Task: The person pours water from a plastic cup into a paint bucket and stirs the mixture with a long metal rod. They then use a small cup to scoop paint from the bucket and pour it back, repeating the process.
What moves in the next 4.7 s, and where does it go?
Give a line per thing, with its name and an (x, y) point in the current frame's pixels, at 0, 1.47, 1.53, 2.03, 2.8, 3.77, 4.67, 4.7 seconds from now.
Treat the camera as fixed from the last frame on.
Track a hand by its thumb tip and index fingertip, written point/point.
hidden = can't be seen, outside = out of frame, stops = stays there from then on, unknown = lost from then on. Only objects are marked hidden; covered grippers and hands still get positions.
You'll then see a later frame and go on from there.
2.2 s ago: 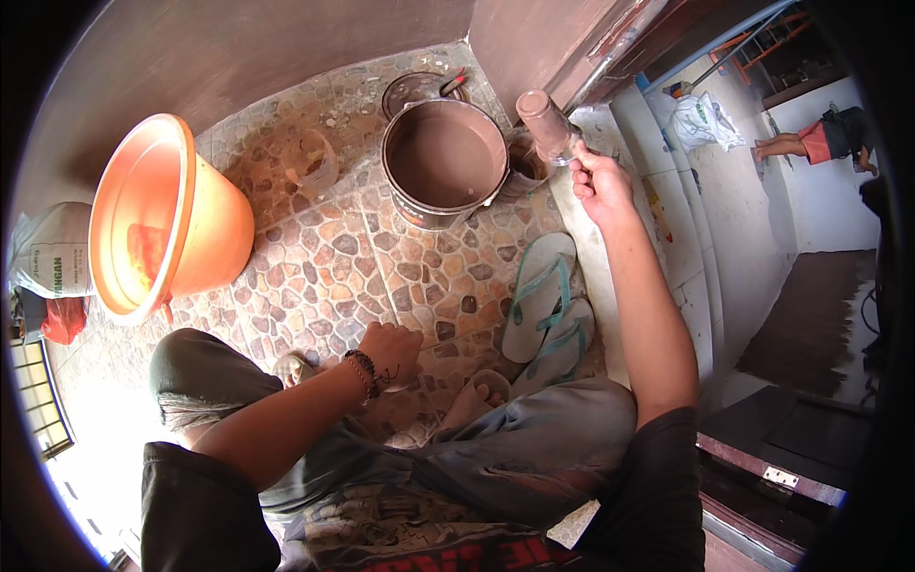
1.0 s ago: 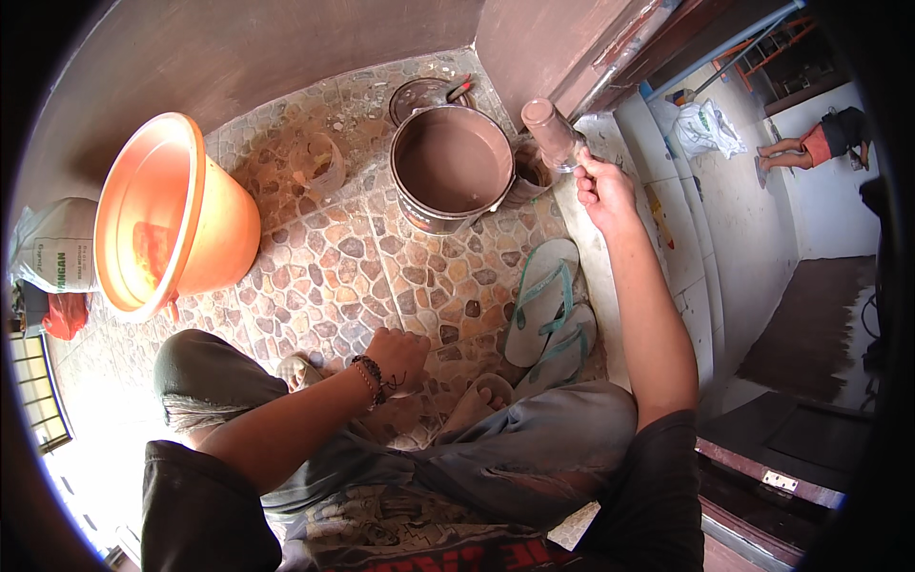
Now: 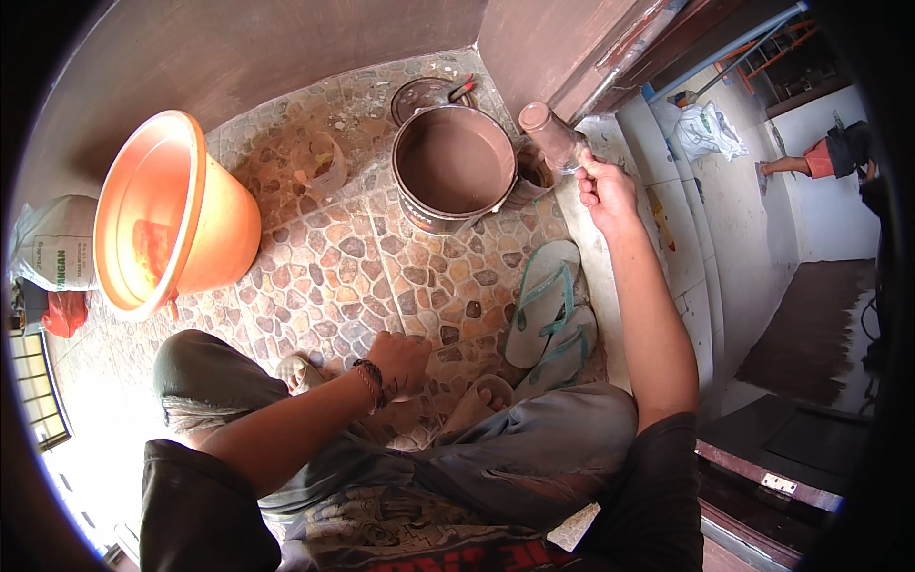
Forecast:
small paint-coated cup: (552, 136) (472, 138) (469, 140) (480, 129) (462, 122) (476, 136) (482, 116) (482, 114)
clear plastic measuring cup: hidden hidden hidden hidden hidden (198, 213) (140, 194) (139, 193)
left hand: (426, 381)/(419, 351) (447, 400)/(448, 361) (446, 399)/(447, 363) (463, 400)/(461, 371) (262, 273)/(269, 256) (193, 209)/(191, 207) (122, 190)/(128, 203) (119, 190)/(125, 202)
right hand: (582, 151)/(581, 158) (512, 171)/(498, 154) (509, 172)/(495, 156) (520, 141)/(528, 133) (492, 151)/(498, 130) (503, 147)/(517, 134) (517, 127)/(525, 121) (514, 124)/(521, 120)

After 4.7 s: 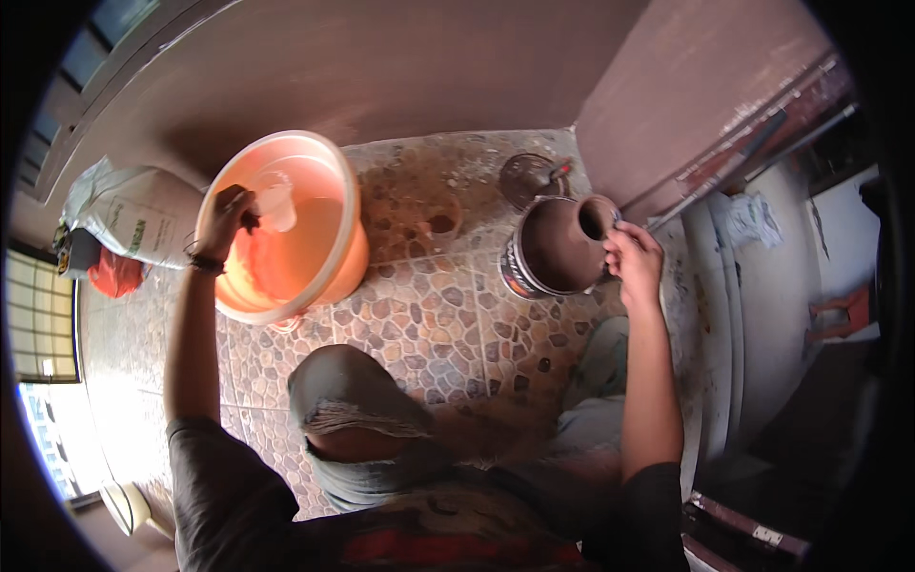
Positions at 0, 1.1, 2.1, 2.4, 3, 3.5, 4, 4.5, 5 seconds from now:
small paint-coated cup: (595, 219) (585, 219) (583, 222) (583, 221) (583, 220) (575, 222) (579, 220) (582, 219) (594, 216)
clear plastic measuring cup: (273, 202) (484, 157) (601, 180) (600, 175) (513, 172) (477, 226) (460, 207) (466, 200) (461, 199)
left hand: (252, 192)/(255, 205) (464, 140)/(460, 152) (595, 173)/(583, 168) (592, 166)/(578, 163) (496, 159)/(486, 169) (456, 215)/(450, 229) (440, 198)/(431, 211) (447, 194)/(437, 201) (441, 195)/(432, 200)
right hand: (618, 233)/(621, 228) (604, 222)/(608, 220) (603, 219)/(606, 219) (603, 219)/(605, 219) (602, 222)/(601, 220) (598, 223)/(599, 221) (600, 224)/(601, 219) (604, 220)/(607, 213) (618, 221)/(620, 214)

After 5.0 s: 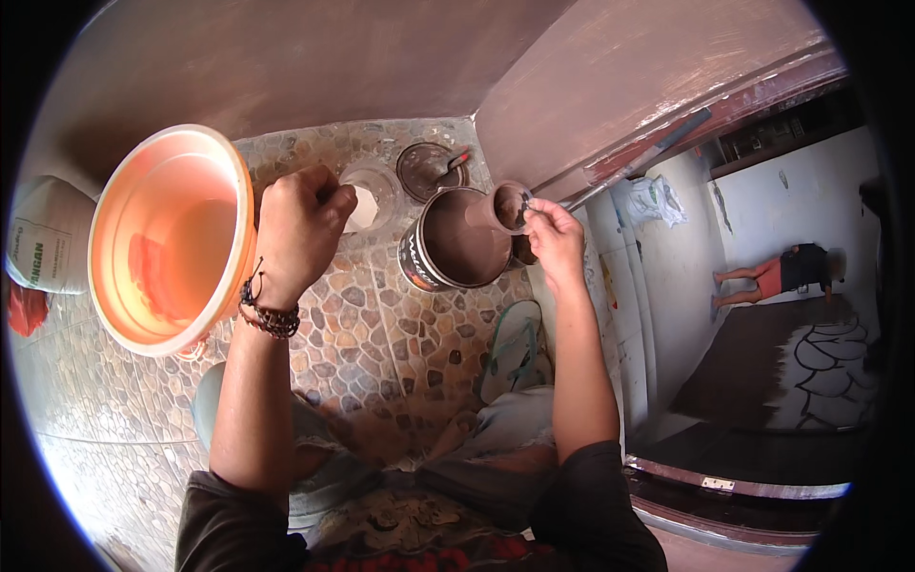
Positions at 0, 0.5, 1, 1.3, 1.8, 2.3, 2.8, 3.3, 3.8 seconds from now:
small paint-coated cup: (502, 207) (531, 216) (552, 253) (551, 253) (549, 248) (509, 218) (470, 223) (477, 222) (478, 220)
clear plastic measuring cup: (366, 199) (371, 202) (372, 201) (372, 199) (373, 198) (392, 204) (482, 196) (507, 192) (512, 188)
left hand: (345, 195)/(334, 201) (350, 197)/(339, 202) (354, 193)/(340, 200) (354, 191)/(340, 200) (355, 191)/(340, 200) (376, 197)/(364, 200) (475, 190)/(458, 195) (507, 187)/(492, 191) (514, 188)/(502, 189)
right hand: (527, 212)/(528, 204) (561, 217)/(560, 211) (560, 236)/(568, 230) (563, 228)/(562, 228) (556, 217)/(557, 222) (546, 228)/(541, 225) (503, 238)/(502, 239) (500, 232)/(502, 234) (499, 232)/(500, 231)

